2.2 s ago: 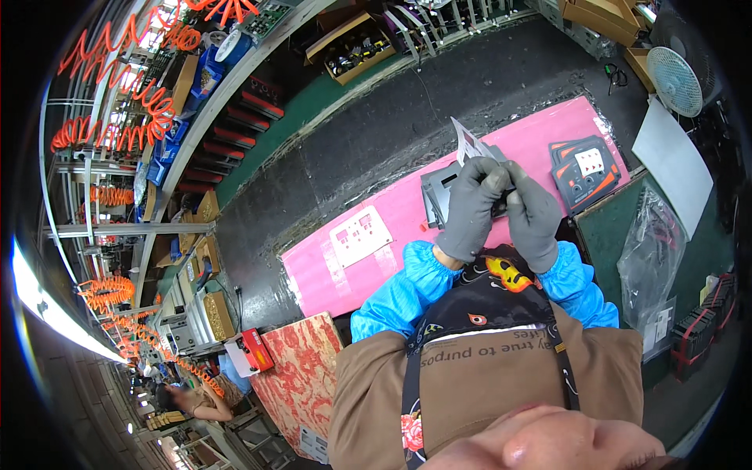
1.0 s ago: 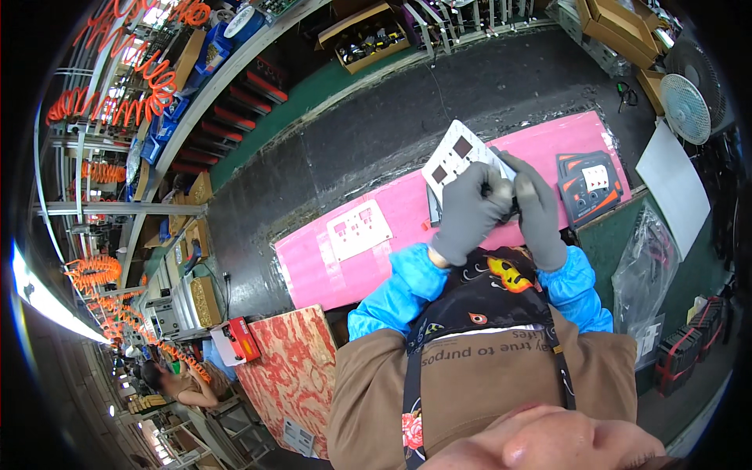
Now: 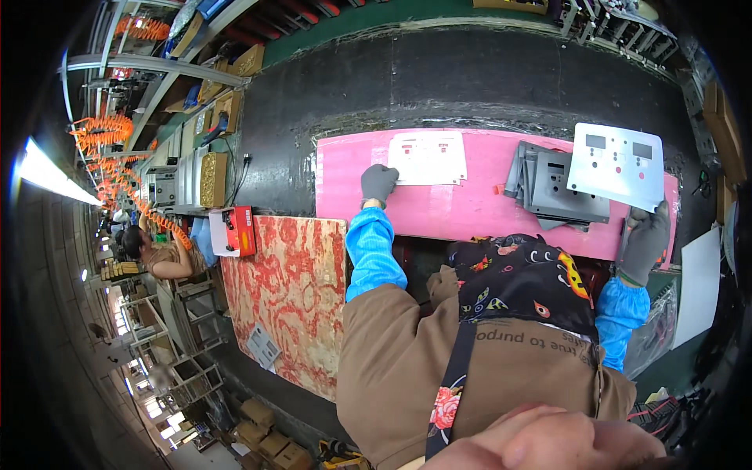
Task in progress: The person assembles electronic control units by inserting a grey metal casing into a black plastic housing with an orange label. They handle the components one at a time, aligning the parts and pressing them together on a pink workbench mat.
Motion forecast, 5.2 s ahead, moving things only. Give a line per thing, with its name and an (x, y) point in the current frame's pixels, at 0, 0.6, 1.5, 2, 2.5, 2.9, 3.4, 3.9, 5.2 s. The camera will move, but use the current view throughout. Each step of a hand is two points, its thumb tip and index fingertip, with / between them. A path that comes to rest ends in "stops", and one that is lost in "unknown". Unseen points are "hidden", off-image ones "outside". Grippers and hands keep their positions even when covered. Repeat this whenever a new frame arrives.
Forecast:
grey and orange control panel label: (617, 166) (580, 124) (579, 182) (568, 187) stops
left hand: (393, 173)/(388, 176) (610, 153)/(584, 149) (540, 174)/(532, 179) (531, 182)/(524, 188) (533, 183)/(525, 190) (534, 182)/(526, 188) (529, 182)/(521, 187) stops
right hand: (665, 205)/(650, 192) (608, 182)/(608, 161) (618, 196)/(615, 202) (603, 197)/(605, 204) (604, 200)/(604, 207) stops

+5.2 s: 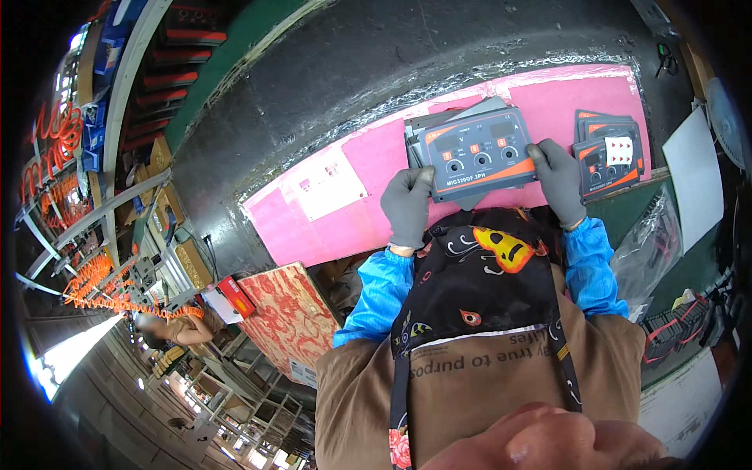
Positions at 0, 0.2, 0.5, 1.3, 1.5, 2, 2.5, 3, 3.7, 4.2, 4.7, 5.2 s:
grey and orange control panel label: (477, 150) (477, 150) (477, 151) (486, 143) (471, 151) (473, 153) (451, 135) (337, 85) (347, 90) stops
grey metal panel: (471, 150) (471, 150) (471, 150) (471, 150) (471, 150) (473, 154) (451, 137) (337, 84) (345, 90) stops
grey and orange control panel label: (609, 160) (609, 160) (609, 160) (609, 160) (609, 160) (609, 160) (609, 160) (609, 160) (609, 160) (609, 160) (628, 171) (522, 138)
left hand: (429, 171)/(427, 178) (428, 171)/(425, 178) (428, 171)/(425, 179) (495, 172)/(490, 131) (426, 160)/(418, 130) (417, 166)/(417, 140) (363, 153)/(381, 118) (328, 102)/(331, 95) (327, 116)/(309, 112) (358, 152)/(337, 143) (395, 159)/(385, 139) (466, 156)/(481, 156)
right hand: (532, 148)/(538, 156) (531, 147)/(537, 157) (531, 150)/(537, 158) (504, 138)/(505, 111) (515, 154)/(519, 122) (525, 173)/(506, 156) (504, 173)/(508, 138) (549, 173)/(555, 152) (572, 186)/(593, 167) (580, 187)/(585, 174) (617, 183)/(624, 172) (539, 205)/(543, 176)

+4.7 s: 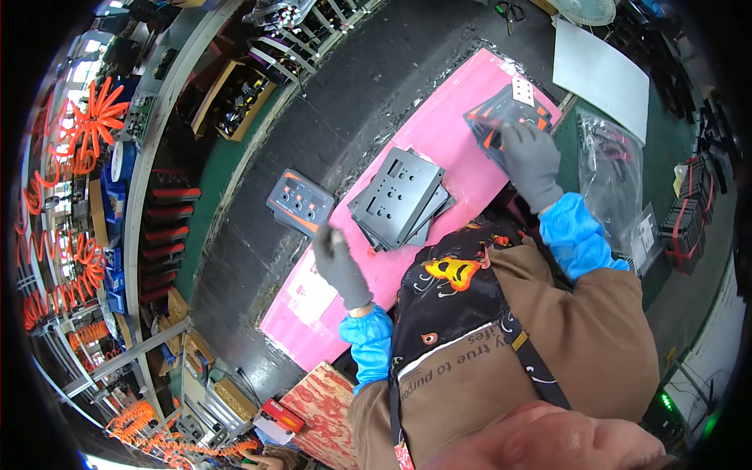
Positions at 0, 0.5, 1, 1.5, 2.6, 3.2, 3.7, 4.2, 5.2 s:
grey and orange control panel label: (508, 122) (403, 164) (360, 200) (356, 205) (349, 205) (348, 206) (382, 195) (403, 150) (378, 171)
white backing paper: hidden hidden hidden (345, 202) (341, 201) (340, 207) (364, 213) (339, 241) (316, 282)
left hand: (338, 231)/(329, 222) (377, 201)/(392, 196) (380, 225)/(387, 198) (372, 214)/(382, 206) (366, 220)/(377, 211) (380, 216)/(379, 217) (355, 232)/(356, 237) (323, 276)/(323, 280) (371, 193)/(367, 196)
right hand: (509, 139)/(505, 126) (448, 200)/(424, 176) (409, 206)/(376, 188) (403, 214)/(369, 193) (402, 216)/(369, 197) (398, 214)/(372, 191) (401, 171)/(392, 178) (447, 120)/(441, 122) (405, 221)/(393, 209)

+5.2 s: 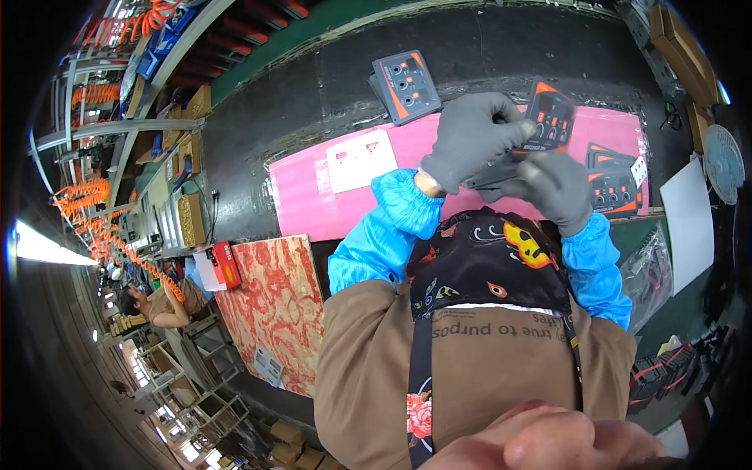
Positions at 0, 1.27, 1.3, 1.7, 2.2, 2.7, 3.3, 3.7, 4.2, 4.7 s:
grey and orange control panel label: (545, 120) (502, 149) stops
left hand: (528, 129)/(515, 127) (464, 159)/(460, 167) (464, 160)/(460, 167) (465, 162)/(461, 168) stops
right hand: (524, 174)/(530, 157) (549, 151)/(551, 155) stops

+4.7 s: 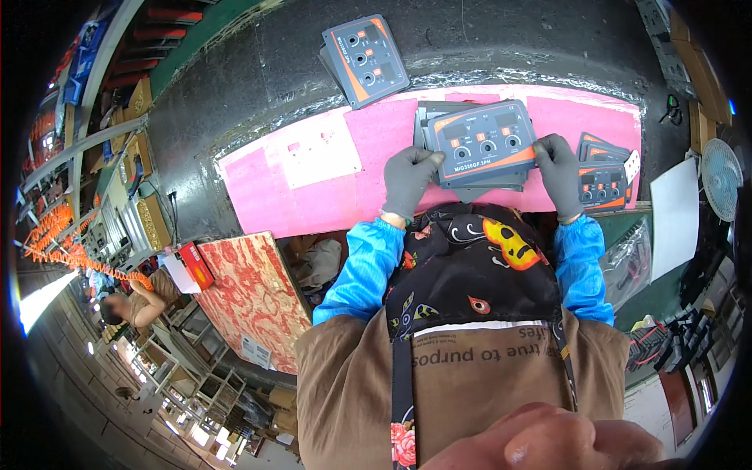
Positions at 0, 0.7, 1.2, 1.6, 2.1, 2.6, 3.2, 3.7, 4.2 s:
grey and orange control panel label: (483, 141) (474, 147) (468, 134) (487, 140) hidden hidden hidden hidden hidden
grey metal panel: hidden hidden hidden hidden (485, 141) (486, 151) (465, 166) (478, 167) (478, 167)
grey and orange control panel label: (602, 186) (602, 186) (602, 186) (602, 186) (602, 186) (604, 181) (575, 200) (532, 218) (492, 182)
white backing paper: hidden hidden hidden hidden hidden hidden hidden (542, 171) (494, 121)
left hand: (441, 157)/(436, 163) (502, 187)/(500, 131) (482, 182)/(492, 143) (473, 168)/(489, 148) (467, 130)/(471, 104) (459, 138)/(469, 114) (521, 157)/(526, 129) (558, 150)/(548, 134) (552, 178)/(540, 155)
right hand: (538, 147)/(540, 149) (531, 128)/(545, 133) (513, 176)/(503, 133) (536, 158)/(526, 135) (526, 112)/(522, 90) (576, 201)/(602, 188) (592, 170)/(607, 159) (609, 165)/(601, 143) (553, 149)/(554, 114)

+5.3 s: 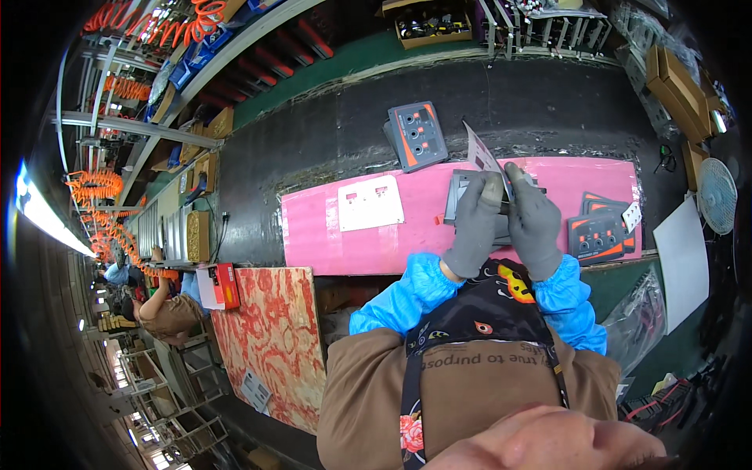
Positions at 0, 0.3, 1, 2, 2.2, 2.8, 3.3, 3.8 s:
grey and orange control panel label: (490, 160) (482, 159) (506, 170) (493, 157) (508, 155) (532, 149) (500, 205) (500, 207)
white backing paper: (482, 155) (473, 155) (463, 174) (372, 202) stops
left hand: (498, 183)/(504, 187) (500, 183)/(500, 184) (415, 181)/(442, 172) (463, 153)/(454, 154) (511, 161)/(500, 163) (487, 160)/(487, 164) (459, 218)/(457, 221) (462, 221)/(460, 225)
right hand: (514, 196)/(510, 163) (511, 202)/(506, 166) (557, 163)/(541, 182) (515, 192)/(519, 180) (520, 204)/(512, 190) (577, 174)/(572, 168) (544, 215)/(547, 216) (543, 217)/(546, 220)

